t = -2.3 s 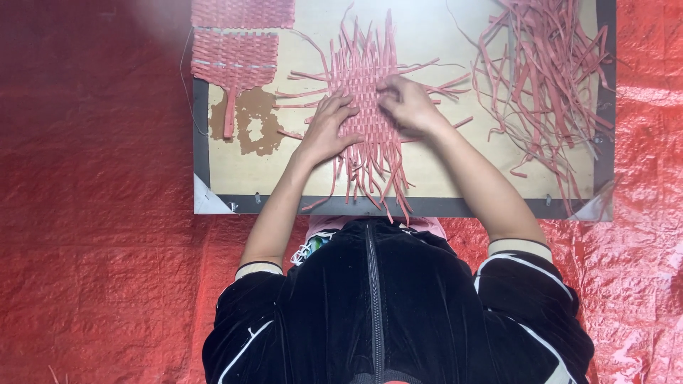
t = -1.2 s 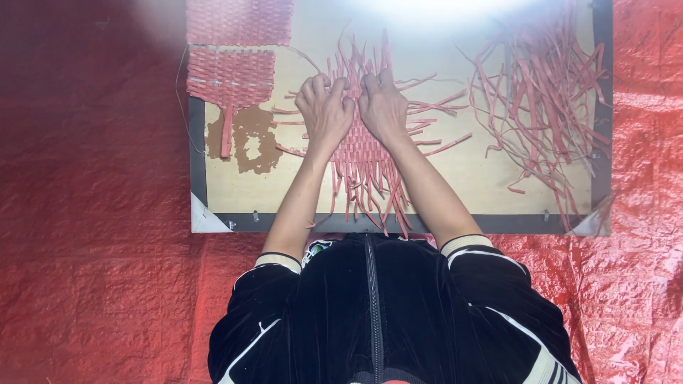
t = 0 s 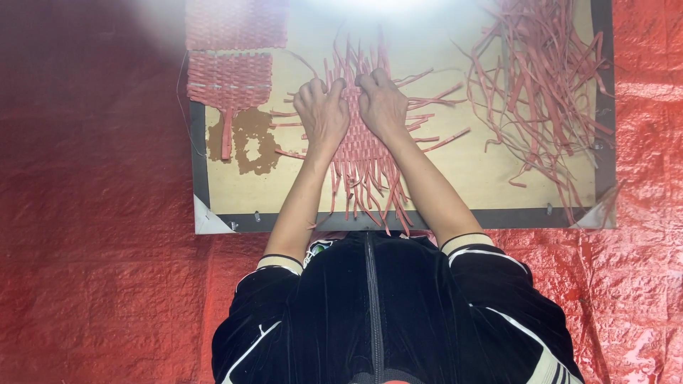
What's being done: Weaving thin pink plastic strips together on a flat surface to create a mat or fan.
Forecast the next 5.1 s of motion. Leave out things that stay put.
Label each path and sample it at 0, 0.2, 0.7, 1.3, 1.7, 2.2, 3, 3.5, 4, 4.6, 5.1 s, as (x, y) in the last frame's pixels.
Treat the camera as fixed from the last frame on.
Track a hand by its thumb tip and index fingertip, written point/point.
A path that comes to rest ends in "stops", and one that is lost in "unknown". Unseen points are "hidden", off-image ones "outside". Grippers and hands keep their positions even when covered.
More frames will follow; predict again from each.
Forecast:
left hand: (337, 99)/(341, 84) (338, 98)/(341, 85) (335, 97)/(339, 87) (334, 95)/(338, 88) (314, 103)/(323, 79) (315, 101)/(319, 95) (331, 153)/(320, 96) (316, 161)/(318, 97) (319, 163)/(319, 102) (318, 161)/(317, 110) (319, 163)/(318, 110)
right hand: (367, 93)/(359, 83) (366, 93)/(362, 87) (374, 84)/(370, 77) (370, 96)/(367, 90) (372, 98)/(369, 85) (373, 100)/(369, 86) (374, 96)/(370, 90) (374, 119)/(371, 102) (390, 162)/(388, 147) (378, 155)/(381, 149) (394, 152)/(393, 150)

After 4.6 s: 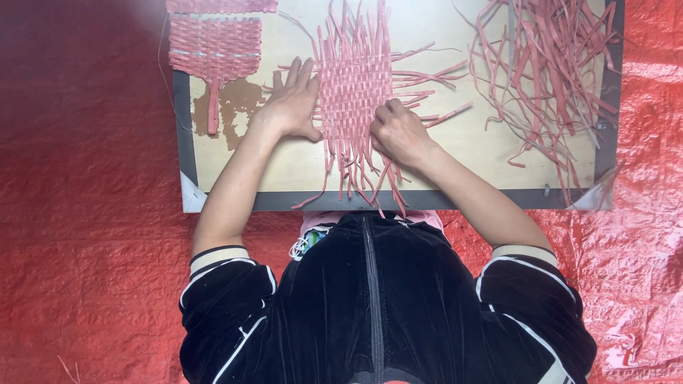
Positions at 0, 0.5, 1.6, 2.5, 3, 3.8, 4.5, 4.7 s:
left hand: (313, 139)/(311, 82) (314, 141)/(312, 82) (313, 136)/(319, 75) (320, 130)/(323, 98) (316, 141)/(318, 98) (326, 135)/(319, 103) stops
right hand: (378, 133)/(381, 127) (395, 131)/(394, 128) (394, 131)/(388, 125) (393, 133)/(388, 127) (391, 129)/(389, 107) (401, 122)/(397, 112) (394, 128)/(397, 113) (392, 128)/(396, 110)

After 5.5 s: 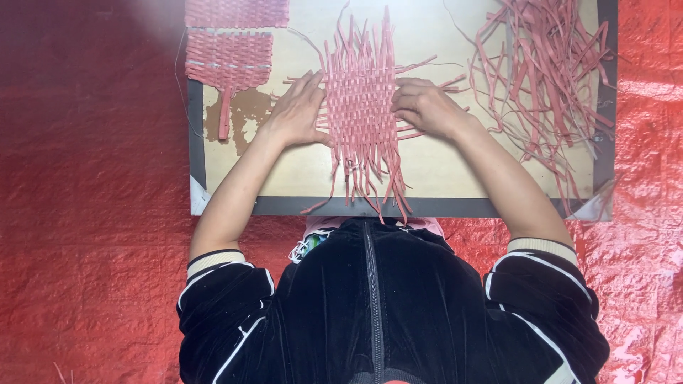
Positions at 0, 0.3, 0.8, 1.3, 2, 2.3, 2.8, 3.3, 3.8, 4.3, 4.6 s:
left hand: (331, 149)/(318, 97) (331, 151)/(319, 93) (331, 151)/(320, 91) (331, 150)/(322, 88) (330, 148)/(319, 95) (330, 146)/(320, 88) (331, 149)/(322, 85) (331, 147)/(319, 93) (340, 118)/(324, 89) (378, 101)/(364, 70) (387, 100)/(364, 61)
right hand: (397, 115)/(395, 111) (399, 116)/(395, 92) (400, 115)/(397, 94) (400, 112)/(398, 92) (400, 112)/(397, 94) (398, 114)/(395, 93) (398, 116)/(395, 96) (401, 129)/(395, 95) stops

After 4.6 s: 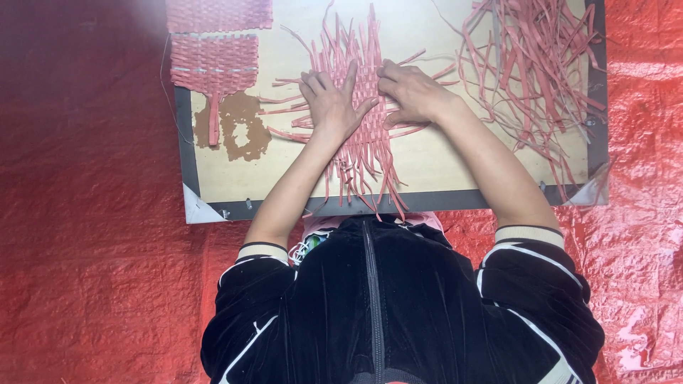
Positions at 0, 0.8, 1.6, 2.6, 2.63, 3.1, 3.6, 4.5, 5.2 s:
left hand: (378, 97)/(352, 60) (377, 97)/(346, 65) (376, 95)/(346, 62) (376, 105)/(341, 70) (377, 106)/(340, 69) (374, 100)/(340, 66) (355, 94)/(345, 71) stops
right hand: (391, 125)/(383, 89) (393, 123)/(380, 90) (394, 122)/(374, 90) (414, 95)/(420, 96) (419, 93)/(421, 93) (414, 104)/(421, 101) (383, 111)/(385, 109) (376, 107)/(380, 111) (393, 90)/(389, 90)

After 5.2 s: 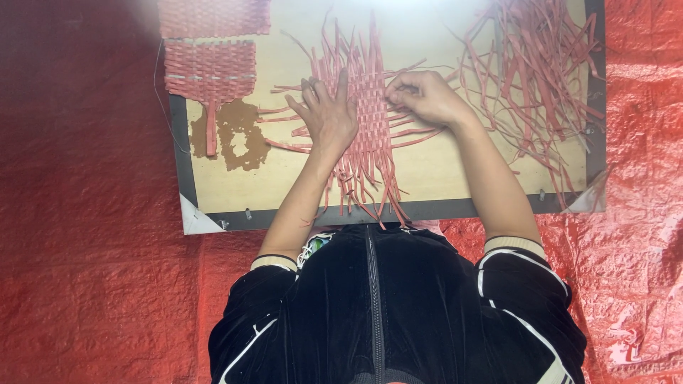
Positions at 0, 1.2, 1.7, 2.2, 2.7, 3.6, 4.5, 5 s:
right hand: (393, 94)/(388, 93) (417, 126)/(414, 121) (462, 118)/(469, 118) (436, 128)/(442, 120) (411, 133)/(413, 127) (410, 125)/(412, 121) (405, 123)/(407, 121) (393, 134)/(383, 129)

